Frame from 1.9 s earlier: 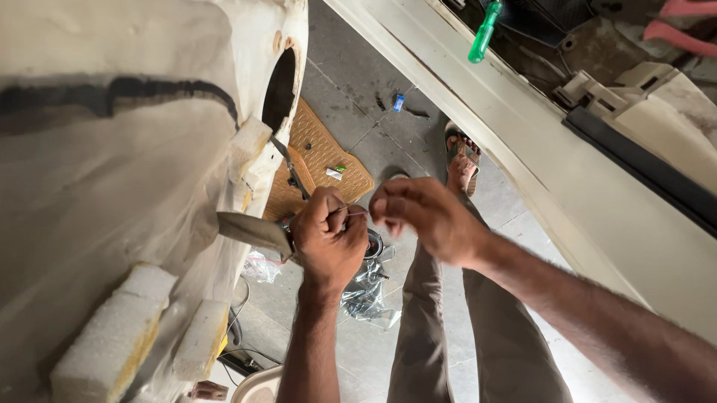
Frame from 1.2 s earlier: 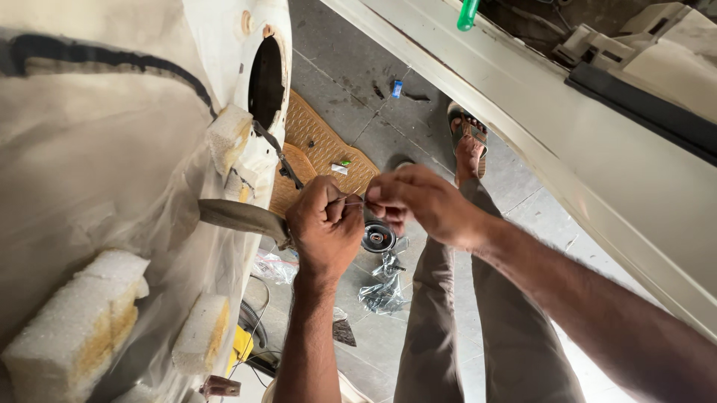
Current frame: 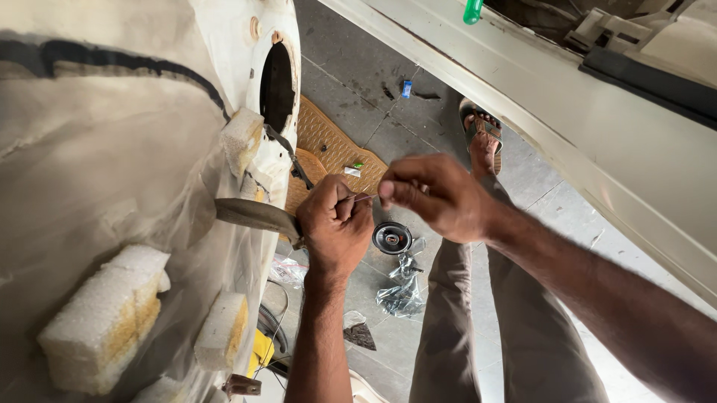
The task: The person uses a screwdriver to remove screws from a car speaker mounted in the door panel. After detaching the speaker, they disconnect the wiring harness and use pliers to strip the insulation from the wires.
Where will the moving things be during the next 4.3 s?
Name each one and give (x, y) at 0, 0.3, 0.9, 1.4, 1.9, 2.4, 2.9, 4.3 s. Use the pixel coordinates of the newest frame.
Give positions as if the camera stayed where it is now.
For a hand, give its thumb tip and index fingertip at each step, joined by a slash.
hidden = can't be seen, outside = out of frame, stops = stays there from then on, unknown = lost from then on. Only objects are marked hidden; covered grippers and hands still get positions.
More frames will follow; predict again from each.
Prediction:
thin speaker wires with black sleeve: (356, 198) (357, 196) (349, 198) (359, 192) (365, 199) (380, 192) (381, 190) (388, 185)
left hand: (360, 191)/(340, 211) (359, 190)/(338, 211) (356, 193)/(336, 214) (368, 195)/(352, 185) (372, 217)/(366, 207) (395, 205)/(376, 193) (387, 203)/(377, 189) (387, 188)/(381, 187)
right hand: (384, 188)/(391, 200) (403, 183)/(396, 202) (402, 198)/(397, 201) (404, 195)/(400, 219) (392, 180)/(378, 170) (401, 170)/(409, 206) (399, 183)/(398, 180) (410, 185)/(408, 191)

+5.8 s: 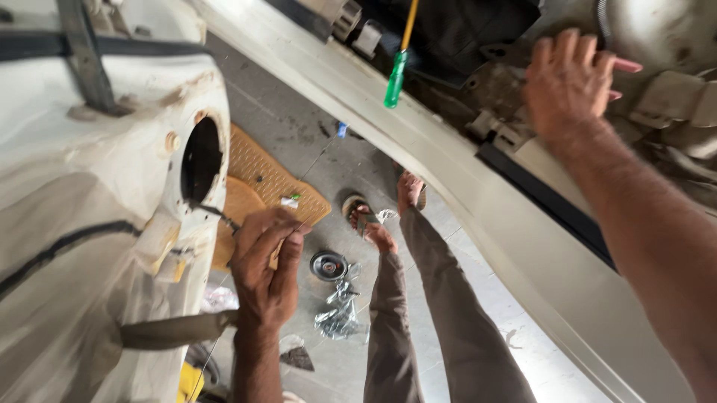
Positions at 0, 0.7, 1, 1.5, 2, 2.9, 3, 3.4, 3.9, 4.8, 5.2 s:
red-handled pliers: (594, 67) (374, 248) (344, 256) (328, 257) (328, 255) (309, 249) (307, 248) (317, 240) (343, 248) (318, 256) (352, 237)
thin speaker wires with black sleeve: (237, 227) (232, 252) (228, 260) (227, 263) (230, 259) (237, 257) (237, 257) (237, 255) (255, 266) (260, 280) (275, 270)
left hand: (298, 236)/(303, 226) (289, 247)/(304, 241) (295, 260)/(304, 253) (301, 263)/(303, 261) (305, 273)/(302, 262) (307, 249)/(278, 272) (302, 246)/(272, 276) (310, 243)/(276, 275) (225, 275)/(255, 265) (270, 293)/(258, 283) (299, 283)/(277, 274)
right hand: (521, 81)/(545, 30) (373, 258)/(363, 246) (346, 283)/(337, 247) (338, 278)/(322, 240) (343, 256)/(327, 237) (318, 265)/(299, 253) (313, 265)/(297, 252) (325, 265)/(312, 248) (316, 270)/(321, 244) (287, 267)/(302, 254) (311, 258)/(328, 230)

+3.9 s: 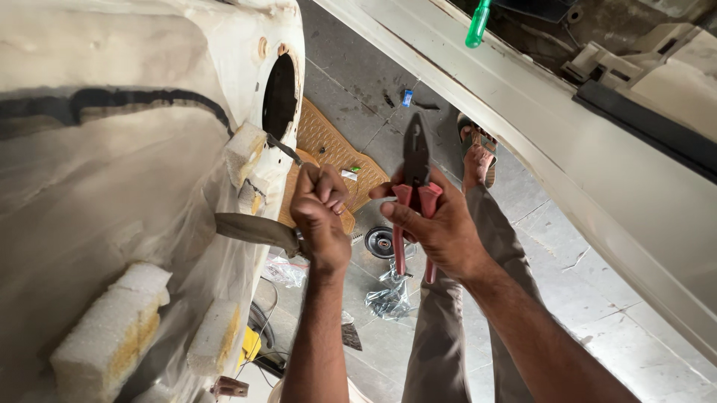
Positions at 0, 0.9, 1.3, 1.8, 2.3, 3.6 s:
red-handled pliers: (416, 188) (387, 199) (426, 174) (431, 227) (401, 224) (397, 196)
thin speaker wires with black sleeve: (327, 196) (329, 215) (345, 203) (327, 198) (334, 200) (318, 197)
left hand: (301, 195)/(325, 200) (339, 226)/(328, 216) (369, 216)/(347, 208) (368, 207)/(336, 218) (372, 209)/(348, 215) (384, 189)/(353, 213)
right hand: (386, 208)/(392, 184) (356, 204)/(370, 198) (383, 192)/(400, 168) (419, 244)/(410, 216) (402, 256)/(392, 215) (401, 228)/(392, 209)

